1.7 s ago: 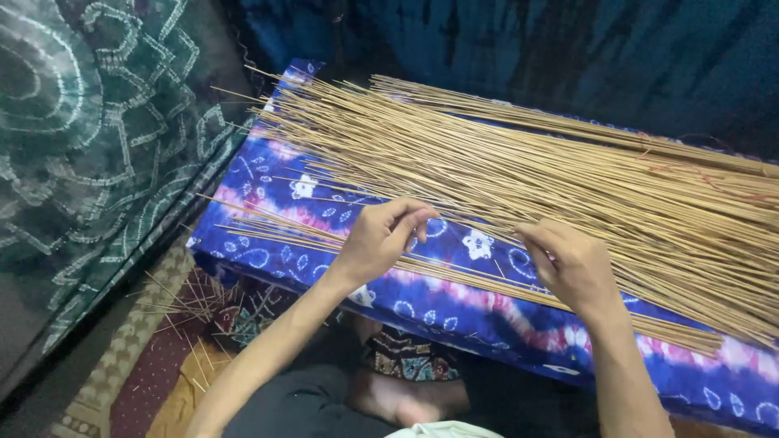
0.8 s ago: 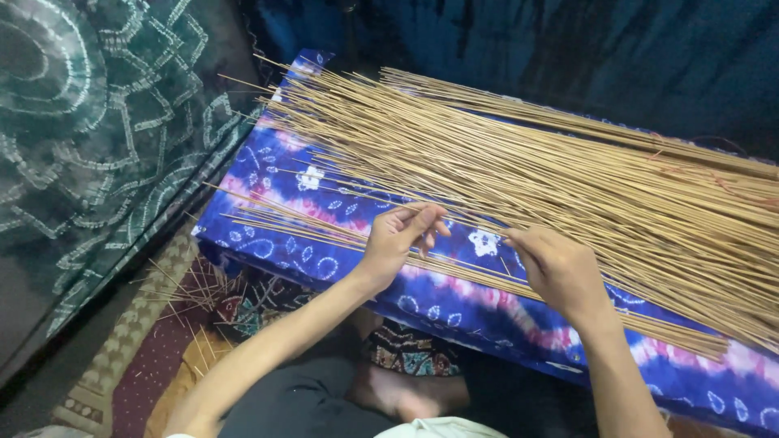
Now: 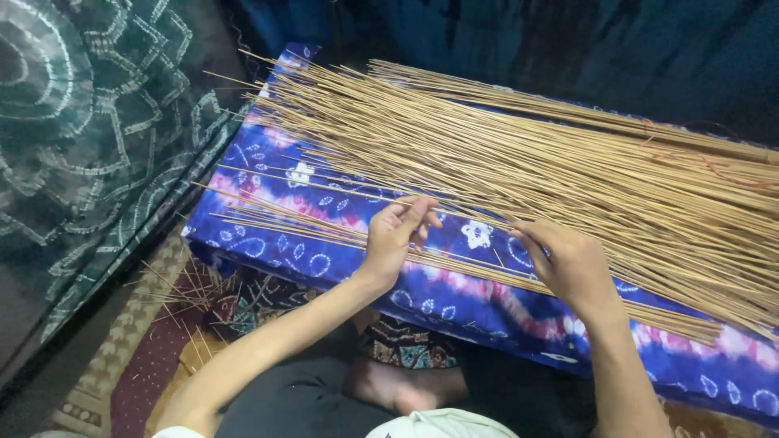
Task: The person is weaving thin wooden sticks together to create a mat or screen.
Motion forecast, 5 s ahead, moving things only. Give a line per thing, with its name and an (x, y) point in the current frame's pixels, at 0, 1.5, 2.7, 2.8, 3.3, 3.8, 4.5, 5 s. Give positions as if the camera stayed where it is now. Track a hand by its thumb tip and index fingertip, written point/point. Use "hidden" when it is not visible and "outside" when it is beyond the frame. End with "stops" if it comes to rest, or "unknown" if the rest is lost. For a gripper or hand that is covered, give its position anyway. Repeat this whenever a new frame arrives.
single thin wooden stick: (481, 220) (397, 220) (401, 213) (403, 211) (411, 209) (406, 215) (389, 217) (405, 234)
left hand: (422, 200)/(435, 202) (474, 234)/(482, 237) (455, 216)/(468, 218) (458, 217)/(470, 220) (463, 217)/(477, 224) (460, 217)/(475, 224) (490, 234)/(511, 211) (480, 251)/(487, 239)
right hand: (523, 237)/(514, 229) (502, 251)/(493, 247) (558, 231)/(552, 228) (537, 237)/(533, 228) (510, 246)/(509, 239) (541, 234)/(537, 232) (525, 240)/(513, 241) (526, 264)/(525, 249)

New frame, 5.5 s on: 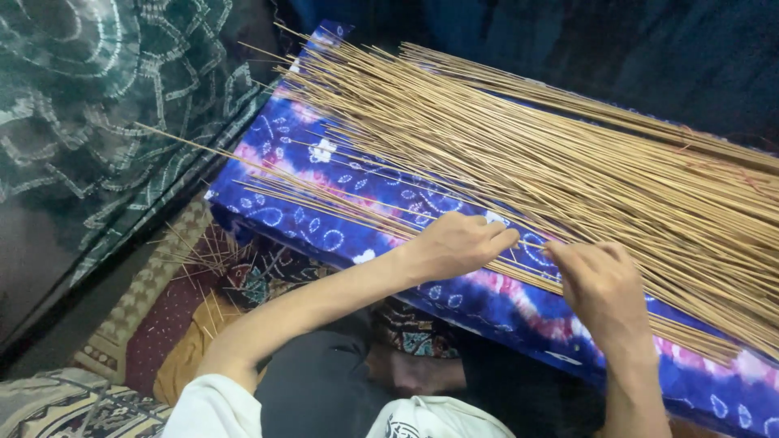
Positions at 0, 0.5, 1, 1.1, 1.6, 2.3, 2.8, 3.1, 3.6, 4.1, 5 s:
single thin wooden stick: (456, 224) (465, 229) (476, 234) (478, 240) (497, 247) (505, 261) (506, 258) (505, 258) (505, 254) (503, 252) (494, 247)
left hand: (500, 240)/(507, 231) (487, 237)/(489, 231) (482, 236)/(483, 232) (486, 246)/(491, 239) (478, 250)/(486, 242) (482, 260)/(484, 254) (481, 258)/(483, 252) (480, 257)/(480, 251) (480, 252)/(480, 245) (479, 252)/(479, 243) (471, 236)/(471, 241)
right hand: (554, 260)/(547, 243) (538, 255)/(536, 243) (561, 262)/(559, 246) (540, 268)/(538, 247) (542, 273)/(539, 257) (522, 278)/(517, 263) (527, 273)/(519, 252) (529, 272)/(522, 257) (534, 275)/(525, 260) (530, 271)/(522, 258) (517, 258)/(500, 251)

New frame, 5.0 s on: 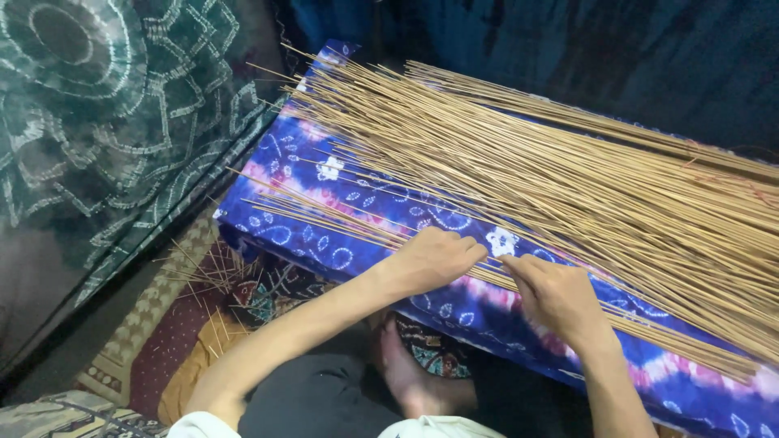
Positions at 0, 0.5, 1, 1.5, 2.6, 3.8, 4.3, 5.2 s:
single thin wooden stick: (494, 259) (488, 258) (485, 255) (482, 256) (486, 254) (494, 244) (497, 234) (496, 251)
left hand: (472, 248)/(472, 253) (464, 250)/(467, 253) (462, 249)/(466, 251) (461, 252)/(462, 252) (453, 249)/(463, 248) (477, 240)/(485, 236) (453, 222)/(469, 219) (476, 246)/(480, 245)
right hand: (518, 269)/(500, 263) (509, 266)/(497, 265) (505, 264)/(496, 262) (503, 263)/(495, 265) (516, 263)/(507, 265) (511, 253)/(500, 249) (527, 253)/(517, 246) (516, 263)/(503, 256)

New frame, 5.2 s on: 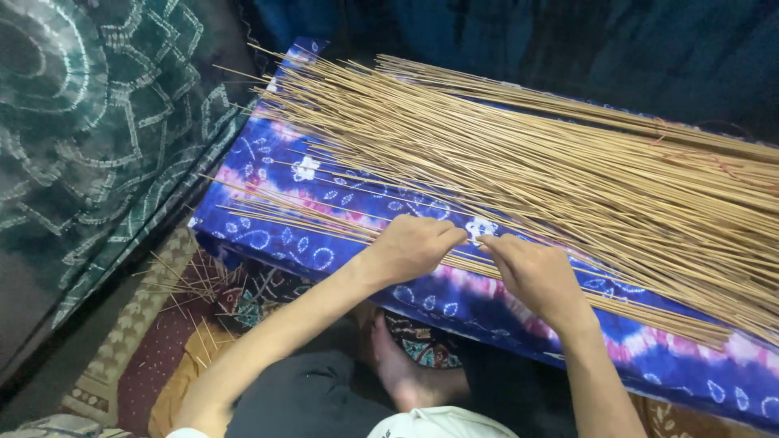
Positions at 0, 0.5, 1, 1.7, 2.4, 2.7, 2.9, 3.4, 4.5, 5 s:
single thin wooden stick: (475, 240) (474, 233) (468, 244) (453, 237) (439, 224) (419, 212) (418, 216) (398, 213) (449, 237) (473, 248)
left hand: (455, 236)/(459, 235) (441, 226)/(451, 224) (461, 247)/(469, 247) (454, 239)/(474, 242) (492, 253)/(495, 246) (505, 272)/(505, 245) (504, 254)/(508, 236) (472, 230)/(493, 228) (462, 234)/(478, 233) (475, 244)/(493, 245)
right hand: (495, 250)/(483, 244) (516, 247)/(508, 241) (499, 257)/(490, 252) (513, 259)/(496, 252) (528, 246)/(517, 236) (526, 251)/(513, 240) (512, 259)/(497, 248) (554, 263)/(546, 242) (532, 254)/(531, 260) (512, 256)/(509, 258)

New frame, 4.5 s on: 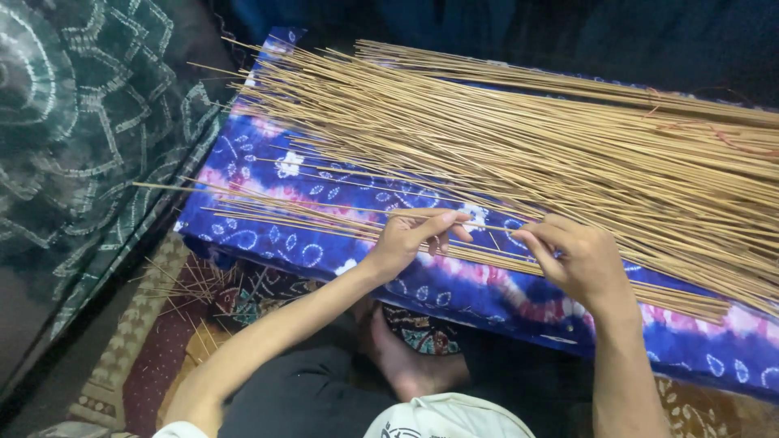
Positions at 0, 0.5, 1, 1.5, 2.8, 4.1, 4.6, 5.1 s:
single thin wooden stick: (438, 220) (463, 230) (480, 219) (481, 227) (476, 208) (478, 237) (480, 238) hidden
left hand: (451, 216)/(467, 215) (465, 226)/(483, 226) (440, 207)/(460, 205) (452, 218)/(471, 216) (414, 193)/(437, 193) (437, 231)/(453, 231) (419, 224)/(424, 224) (435, 246)/(435, 236)
right hand: (523, 233)/(522, 239) (503, 236)/(500, 238) (528, 231)/(524, 234) (507, 233)/(501, 232) (521, 225)/(515, 225) (484, 244)/(477, 239) (517, 259)/(514, 244) (517, 265)/(516, 256)

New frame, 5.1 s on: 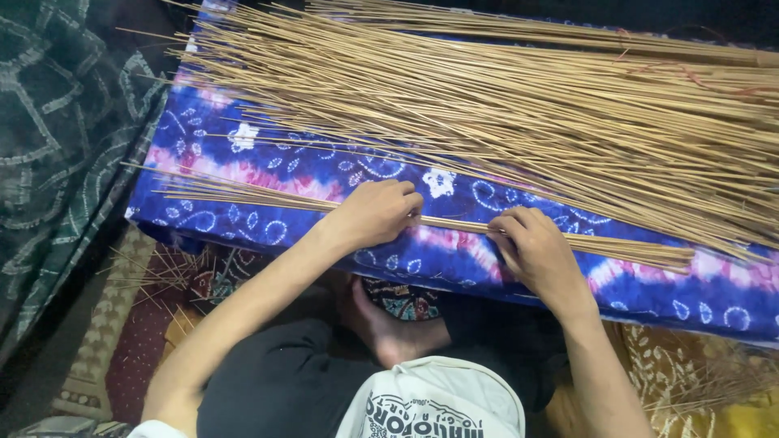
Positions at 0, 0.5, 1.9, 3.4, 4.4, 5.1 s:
small bundle of thin wooden sticks: (432, 221) (428, 225) (393, 198) (366, 194) (412, 209) (431, 213)
left hand: (411, 221)/(410, 212) (409, 230)/(415, 211) (455, 221)/(426, 203) (445, 210)/(421, 199) (433, 206)/(430, 201) (430, 221)/(445, 211)
right hand: (493, 235)/(492, 227) (491, 238)/(496, 229) (715, 208)/(597, 164) (515, 221)/(506, 213) (504, 218)/(492, 200) (527, 230)/(518, 226)

